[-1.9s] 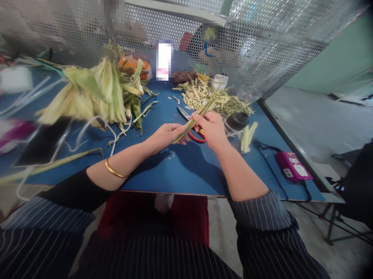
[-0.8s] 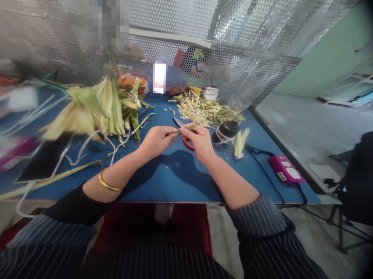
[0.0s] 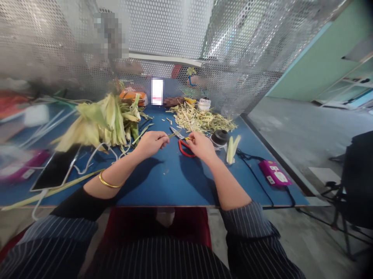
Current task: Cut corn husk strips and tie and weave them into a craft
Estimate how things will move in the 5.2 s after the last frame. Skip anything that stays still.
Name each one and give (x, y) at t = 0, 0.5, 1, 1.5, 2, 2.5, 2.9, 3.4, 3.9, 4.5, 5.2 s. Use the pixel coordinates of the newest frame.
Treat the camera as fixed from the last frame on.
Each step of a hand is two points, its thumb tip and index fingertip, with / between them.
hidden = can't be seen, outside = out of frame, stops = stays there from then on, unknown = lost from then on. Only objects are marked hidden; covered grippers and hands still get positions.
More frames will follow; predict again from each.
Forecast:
bundle of corn husk strips: (170, 137) (168, 139) (168, 142) (171, 144) (170, 144) (171, 144) (169, 139) (169, 136) (161, 149) (158, 153) (152, 145)
red and yellow scissors: (184, 142) (173, 140) stops
black cup wound with white thread: (219, 139) (219, 139) (217, 141) (213, 136) (210, 139) (210, 139) (205, 130) (195, 120) (196, 115) (200, 116) (208, 123)
left hand: (167, 138)/(168, 144) (168, 139)/(170, 144) (169, 143)/(170, 147) (171, 145)/(172, 150) (170, 145)/(172, 150) (171, 145)/(172, 150) (168, 141)/(169, 147) (171, 137)/(173, 143) (174, 143)/(174, 149) (170, 140)/(171, 144) (160, 130)/(160, 133)
right hand: (186, 141)/(187, 138) (178, 151)/(179, 147) (215, 140)/(231, 131) (211, 136)/(219, 126) (235, 153)/(235, 150) (220, 141)/(226, 137) (204, 130)/(209, 122) (204, 119)/(198, 120) (207, 115)/(195, 117) (213, 117)/(197, 120) (221, 124)/(210, 124)

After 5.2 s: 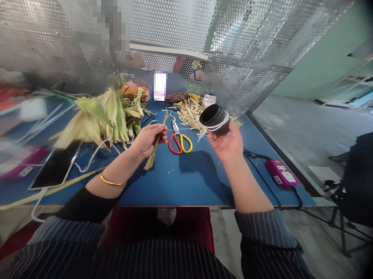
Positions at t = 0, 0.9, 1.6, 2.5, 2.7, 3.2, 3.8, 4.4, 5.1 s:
bundle of corn husk strips: (157, 143) (162, 149) (166, 128) (165, 133) (165, 132) (165, 132) (165, 130) (165, 131) (160, 124)
red and yellow scissors: (178, 139) (178, 139) (178, 139) (178, 139) (178, 139) (179, 144) (206, 171) (200, 165) (187, 165)
black cup wound with white thread: (216, 120) (207, 125) (210, 140) (207, 138) stops
length of white thread: hidden hidden (180, 136) (178, 139) (178, 139) (173, 139) (175, 139) (174, 138) (161, 135)
left hand: (165, 127)/(166, 130) (176, 133)/(175, 138) (166, 132)/(167, 136) (162, 136)/(162, 142) (162, 135)/(162, 142) (161, 135)/(163, 141) (161, 134)/(162, 140) (161, 134)/(162, 140) (161, 128)/(160, 132)
right hand: (230, 121)/(217, 121) (216, 121)/(198, 124) (211, 137)/(213, 129) (208, 140)/(205, 127) (204, 134)/(206, 126) (185, 153)/(185, 146) (207, 168)/(200, 168) (202, 154)/(196, 162) (185, 169)/(191, 165)

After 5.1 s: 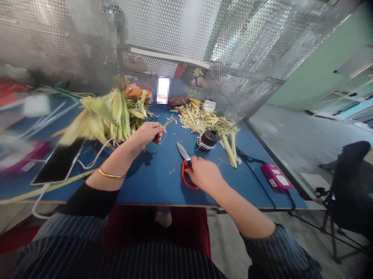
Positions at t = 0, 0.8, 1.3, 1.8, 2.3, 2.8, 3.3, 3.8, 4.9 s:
bundle of corn husk strips: (165, 126) (174, 131) (179, 141) (181, 144) (179, 145) (175, 140) (168, 150) (146, 146) (149, 140)
length of white thread: (165, 136) (173, 144) (180, 145) (182, 145) (181, 146) (180, 144) (185, 142) (183, 145) (182, 146)
left hand: (165, 129)/(165, 133) (173, 134)/(174, 140) (179, 143)/(179, 151) (184, 143)/(182, 151) (183, 145)/(181, 151) (178, 138)/(180, 144) (181, 140)/(181, 147) (177, 148)/(177, 153) (175, 149)/(176, 153)
right hand: (187, 169)/(192, 166) (201, 131)/(204, 125) (184, 140)/(185, 141) (185, 141)/(185, 143) (183, 142)/(183, 143) (181, 145)/(183, 148) (190, 139)/(190, 143) (190, 142)/(189, 145) (186, 146)/(185, 152)

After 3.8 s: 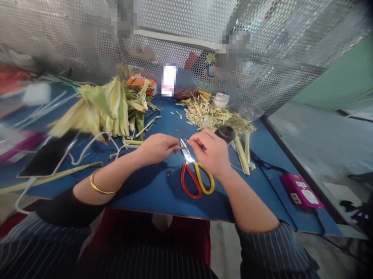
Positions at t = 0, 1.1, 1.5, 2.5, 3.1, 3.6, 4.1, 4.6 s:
bundle of corn husk strips: (140, 143) (145, 136) (179, 137) (147, 143) (174, 138) (143, 144) (176, 134) (162, 152)
length of white thread: (184, 145) (183, 145) (183, 140) (187, 150) (178, 142) (182, 153) (180, 140) (180, 141)
left hand: (177, 147)/(176, 154) (174, 148)/(176, 153) (178, 136)/(180, 143) (178, 154)/(180, 161) (177, 137)/(178, 143) (177, 156)/(177, 163) (179, 136)/(181, 140) (178, 138)/(180, 140)
right hand: (192, 141)/(190, 145) (187, 147)/(186, 153) (185, 142)/(185, 148) (189, 143)/(189, 148) (182, 151)/(180, 157) (186, 148)/(186, 155) (184, 146)/(182, 152) (184, 144)/(182, 150)

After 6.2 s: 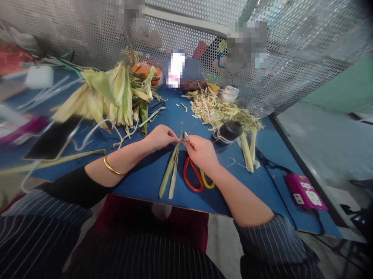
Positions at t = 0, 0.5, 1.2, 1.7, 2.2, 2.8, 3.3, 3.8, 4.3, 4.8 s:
bundle of corn husk strips: (173, 164) (170, 167) (169, 169) (169, 168) (170, 171) (169, 170) (166, 171) (167, 170) (166, 169) (167, 165)
left hand: (181, 140)/(178, 143) (177, 144)/(176, 146) (174, 142)/(169, 146) (182, 137)/(178, 143) (182, 147)/(182, 145) (183, 147)/(180, 147) (182, 148)/(181, 146) (182, 148)/(181, 144) (184, 146)/(181, 143) (182, 140)/(180, 138)
right hand: (185, 142)/(184, 145) (183, 145)/(180, 144) (182, 145)/(178, 147) (183, 145)/(179, 148) (186, 147)/(180, 137) (191, 134)/(188, 122) (185, 144)/(180, 144) (186, 141)/(182, 139) (184, 141)/(183, 143) (183, 144)/(183, 145)

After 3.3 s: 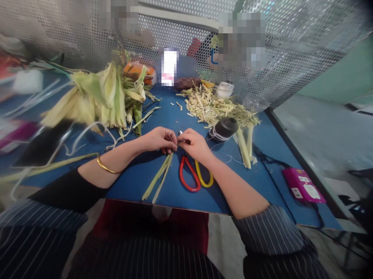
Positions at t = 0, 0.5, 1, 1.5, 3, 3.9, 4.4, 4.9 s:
bundle of corn husk strips: (162, 172) (162, 171) (161, 170) (163, 166) (165, 166) (195, 164) (191, 164) (169, 162)
length of white thread: (177, 143) (177, 143) (177, 142) (175, 140) (176, 137) (180, 137) (178, 135) (179, 132)
left hand: (177, 148)/(176, 146) (177, 148)/(176, 144) (179, 146)/(176, 142) (176, 140)/(175, 138) (172, 137)/(174, 135) (180, 136)/(176, 136) (177, 132)/(178, 133) (178, 131)/(180, 132)
right hand: (180, 143)/(175, 143) (181, 140)/(176, 139) (179, 141)/(178, 143) (178, 143)/(178, 145) (181, 142)/(174, 133) (180, 139)/(178, 136) (181, 136)/(181, 137) (182, 135)/(181, 130)

